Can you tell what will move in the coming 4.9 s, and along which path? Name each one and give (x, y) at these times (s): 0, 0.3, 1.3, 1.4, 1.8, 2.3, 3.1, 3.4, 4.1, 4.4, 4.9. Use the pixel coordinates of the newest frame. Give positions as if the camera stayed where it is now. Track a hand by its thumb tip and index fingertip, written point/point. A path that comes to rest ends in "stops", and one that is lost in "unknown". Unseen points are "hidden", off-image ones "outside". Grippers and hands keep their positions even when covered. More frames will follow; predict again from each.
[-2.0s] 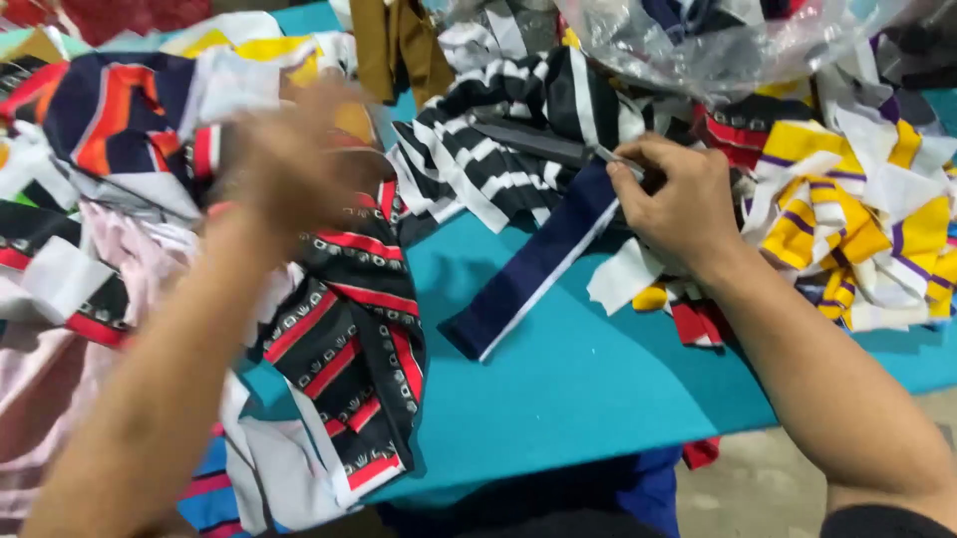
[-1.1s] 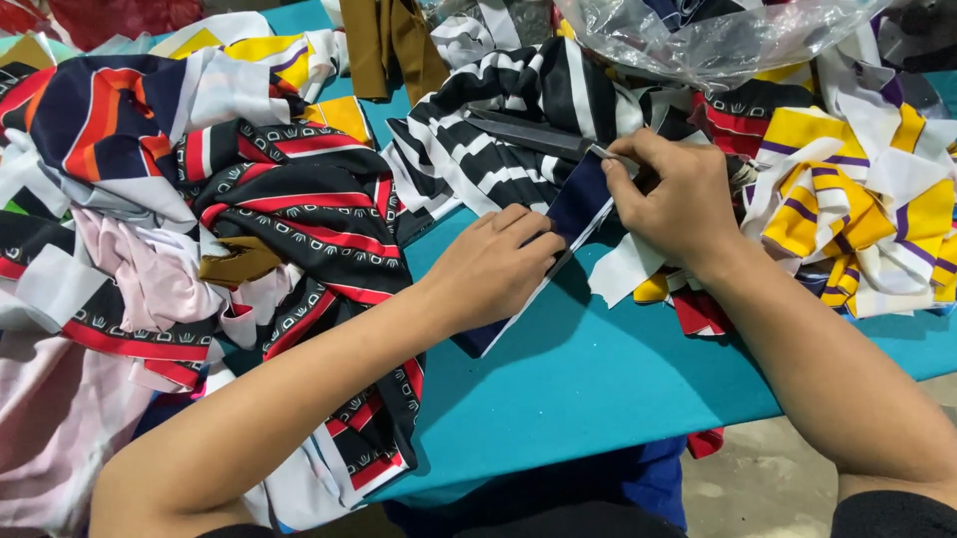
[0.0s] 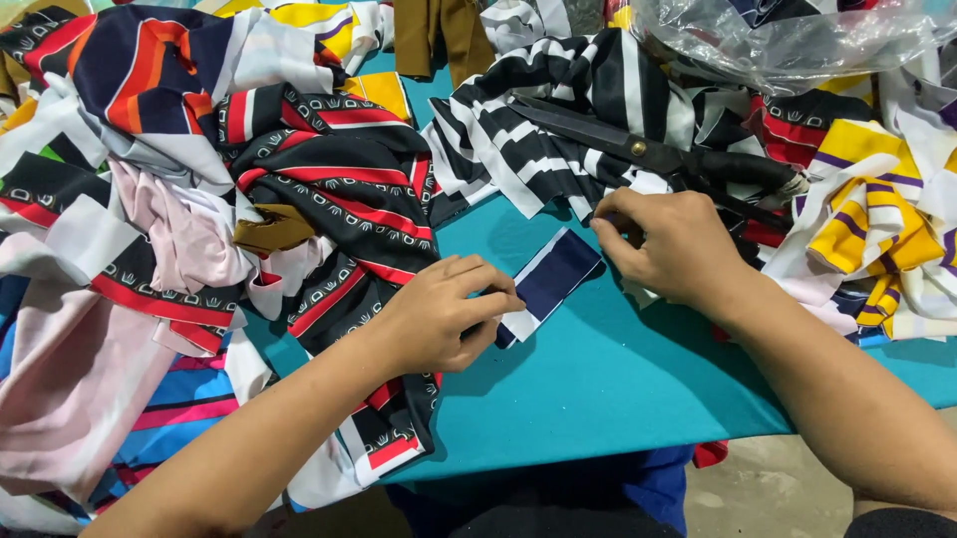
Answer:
navy fabric strip with white edge: (547, 281) (549, 281) (546, 282) (548, 281) (544, 280) (541, 282) (544, 290) (544, 290) (567, 274) (539, 305) (551, 304)
left hand: (498, 313)/(518, 311) (509, 320)/(511, 316) (493, 314)/(506, 315) (493, 313)/(506, 314) (493, 300)/(504, 303) (486, 308)/(494, 313) (499, 312)/(499, 310) (497, 303)/(498, 305) (527, 340)/(539, 327) (524, 332)/(525, 314) (517, 327)/(531, 321)
right hand: (598, 218)/(596, 213) (587, 228)/(586, 220) (580, 230)/(579, 222) (579, 230)/(578, 222) (579, 237)/(582, 231) (584, 273)/(566, 224) (576, 243)/(577, 242) (575, 248)/(591, 249) (587, 226)/(587, 215) (541, 302)/(531, 284) (555, 266)/(562, 260)

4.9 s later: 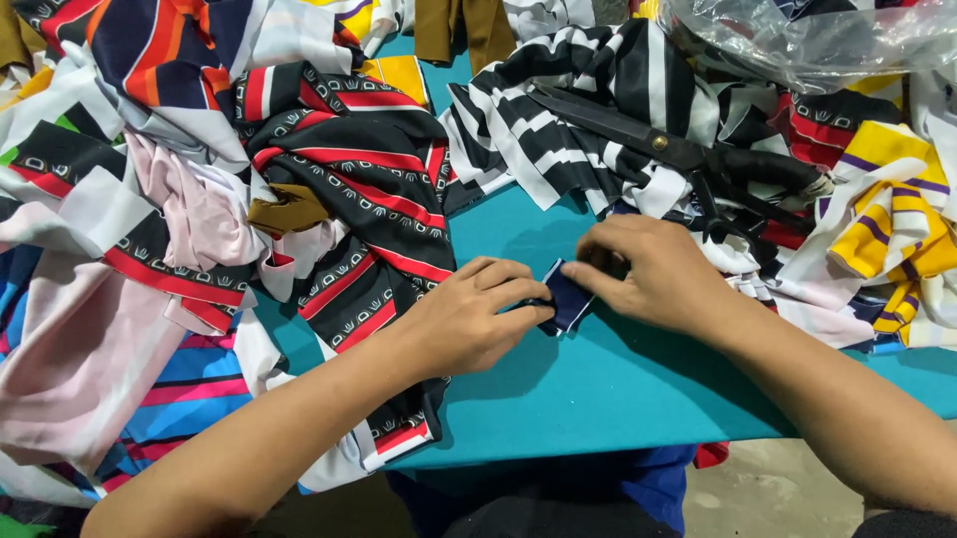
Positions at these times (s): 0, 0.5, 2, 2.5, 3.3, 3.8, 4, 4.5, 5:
navy fabric strip with white edge: (565, 299) (552, 307) (554, 265) (561, 259) (557, 250) (559, 242) (620, 218) (926, 74) hidden
left hand: (530, 320)/(544, 315) (543, 318)/(534, 297) (540, 247)/(568, 253) (546, 268)/(559, 251) (546, 254)/(554, 239) (573, 249)/(571, 232) (614, 226)/(616, 206) (672, 205)/(678, 198) (657, 203)/(667, 198)
right hand: (571, 261)/(577, 255) (563, 286)/(560, 279) (586, 255)/(557, 259) (570, 266)/(561, 242) (576, 265)/(575, 199) (594, 248)/(573, 242) (638, 240)/(619, 204) (930, 98)/outside outside/(909, 2)

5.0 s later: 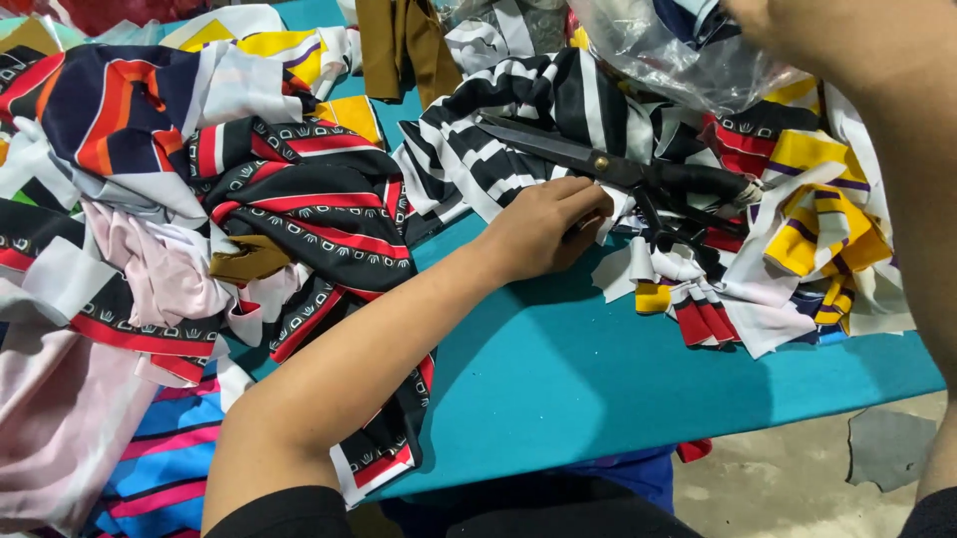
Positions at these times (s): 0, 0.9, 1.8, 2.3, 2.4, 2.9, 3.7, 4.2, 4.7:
large black scissors: (603, 163) (603, 163) (603, 163) (603, 163) (598, 161) (608, 163) (705, 133) (679, 137) (670, 153)
black and white striped cloth: (520, 138) (520, 138) (520, 138) (520, 138) (520, 138) (541, 147) (548, 150) (545, 174) (533, 194)
left hand: (599, 220)/(606, 215) (603, 221)/(617, 206) (577, 269)/(587, 264) (435, 286)/(443, 255) (440, 277)/(446, 249) (555, 126)/(554, 106) (575, 154)/(563, 115) (601, 257)/(618, 224) (508, 246)/(492, 218)
right hand: (763, 7)/(804, 19) (722, 295)/(716, 243) (723, 348)/(720, 294) (614, 215)/(608, 166) (602, 200)/(609, 149) (606, 185)/(626, 153) (673, 143)/(719, 116) (672, 146)/(697, 117) (593, 240)/(581, 171)

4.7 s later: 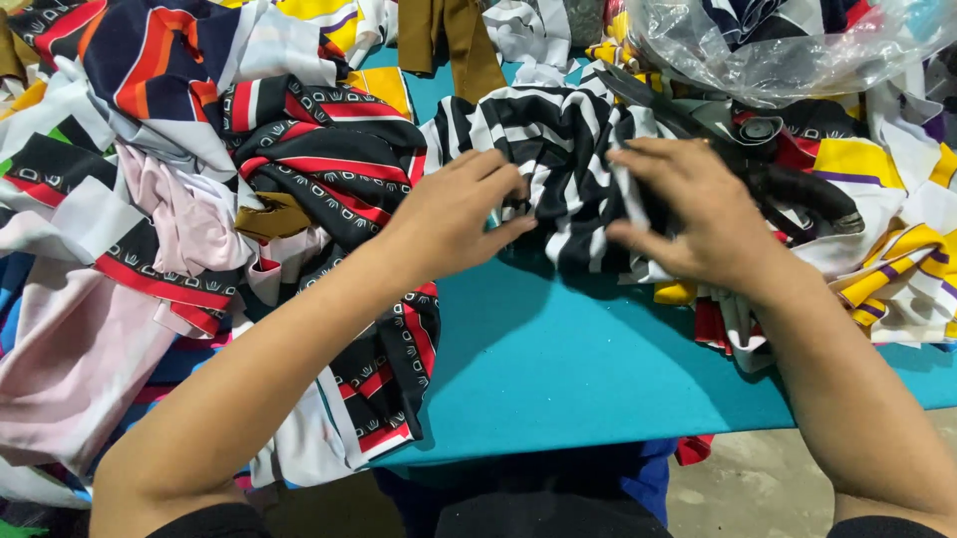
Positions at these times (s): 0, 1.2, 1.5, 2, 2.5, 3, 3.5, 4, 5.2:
navy fabric strip with white edge: hidden hidden hidden (615, 171) (618, 166) (626, 175) (595, 192) (535, 258) (515, 266)
black and white striped cloth: (561, 176) (599, 194) (647, 158) (777, 133) (880, 113) (832, 134) stops
left hand: (532, 225)/(519, 196) (569, 231)/(605, 147) (612, 171)/(635, 125) (672, 265)/(705, 246) (619, 213)/(645, 182) (610, 175)/(618, 169) (580, 213)/(580, 228) (499, 270)/(514, 264) (512, 272)/(521, 275)
right hand: (619, 225)/(613, 155) (610, 238)/(602, 192) (613, 237)/(718, 90) unknown

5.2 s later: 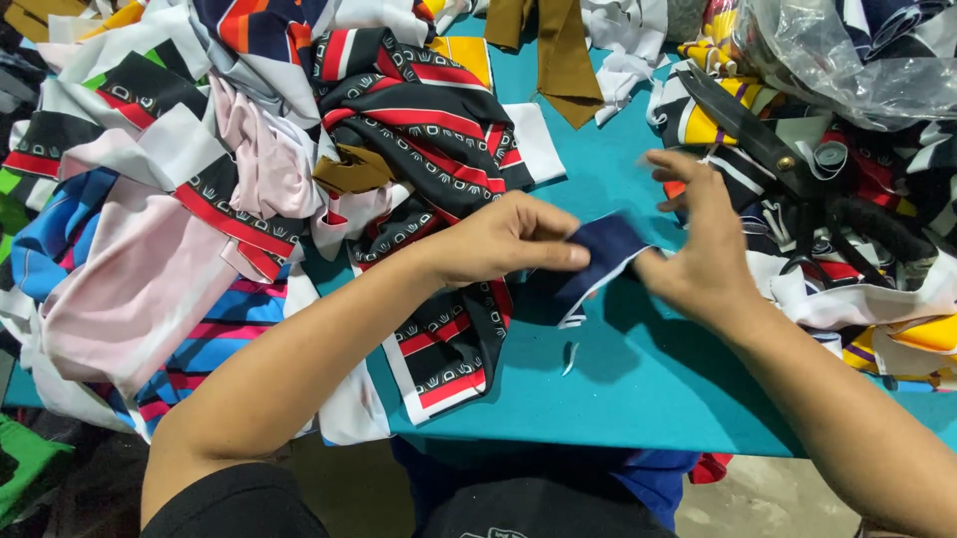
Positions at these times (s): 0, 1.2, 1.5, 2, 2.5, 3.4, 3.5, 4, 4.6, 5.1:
navy fabric strip with white edge: (592, 257) (590, 266) (587, 259) (611, 277) (601, 242) (582, 254) (581, 241) (573, 240) (580, 267) (593, 270)
left hand: (592, 263)/(599, 267) (595, 240)/(599, 226) (580, 215)/(577, 226) (603, 242)/(598, 246) (569, 207)/(570, 236) (573, 203)/(567, 230) (551, 182)/(551, 212) (517, 137)/(516, 103) (563, 245)/(548, 250) (587, 274)/(603, 241)
right hand: (632, 228)/(646, 172) (602, 260)/(592, 239) (592, 275)/(592, 243) (595, 270)/(596, 207) (612, 244)/(621, 231) (600, 284)/(590, 286) (604, 278)/(592, 285) (609, 279)/(591, 275) (602, 274)/(601, 288) (602, 274)/(597, 281)

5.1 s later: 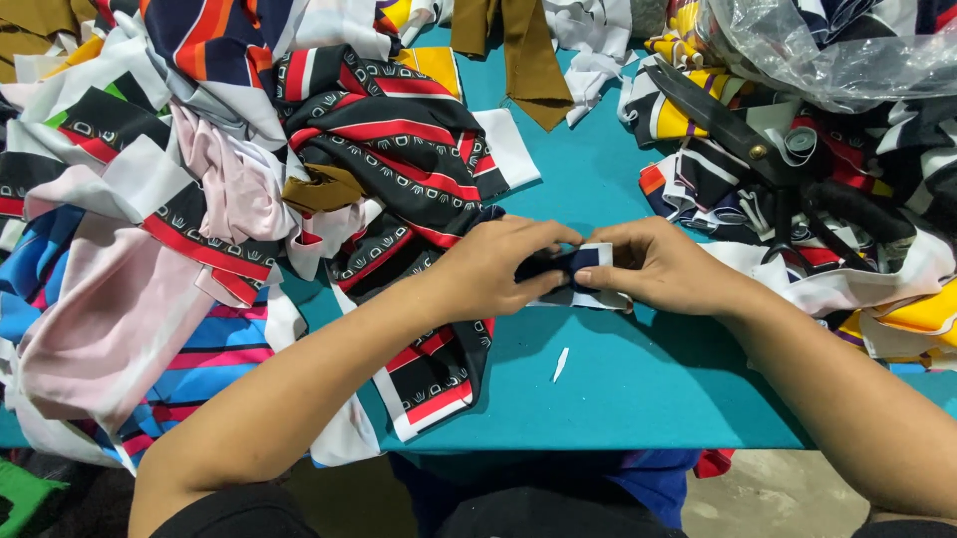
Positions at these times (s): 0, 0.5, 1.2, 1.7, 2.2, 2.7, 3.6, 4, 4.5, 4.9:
navy fabric strip with white edge: (568, 272) (563, 270) (556, 266) (564, 265) (566, 254) (597, 197) (595, 185) (609, 188) (617, 228) (626, 227)
left hand: (563, 276)/(577, 243) (573, 264)/(569, 265) (552, 241)/(569, 251) (566, 252)/(577, 217) (568, 252)/(568, 209) (552, 225)/(545, 213) (521, 223)/(530, 191) (527, 223)/(531, 205) (547, 289)/(581, 237) (563, 294)/(587, 274)
right hand: (579, 276)/(574, 283) (592, 268)/(571, 221) (585, 254)/(577, 225) (578, 232)/(561, 247) (591, 230)/(581, 229) (684, 150)/(676, 148) (727, 119)/(722, 126) (734, 115)/(731, 120) (700, 139)/(695, 134) (711, 132)/(705, 124)

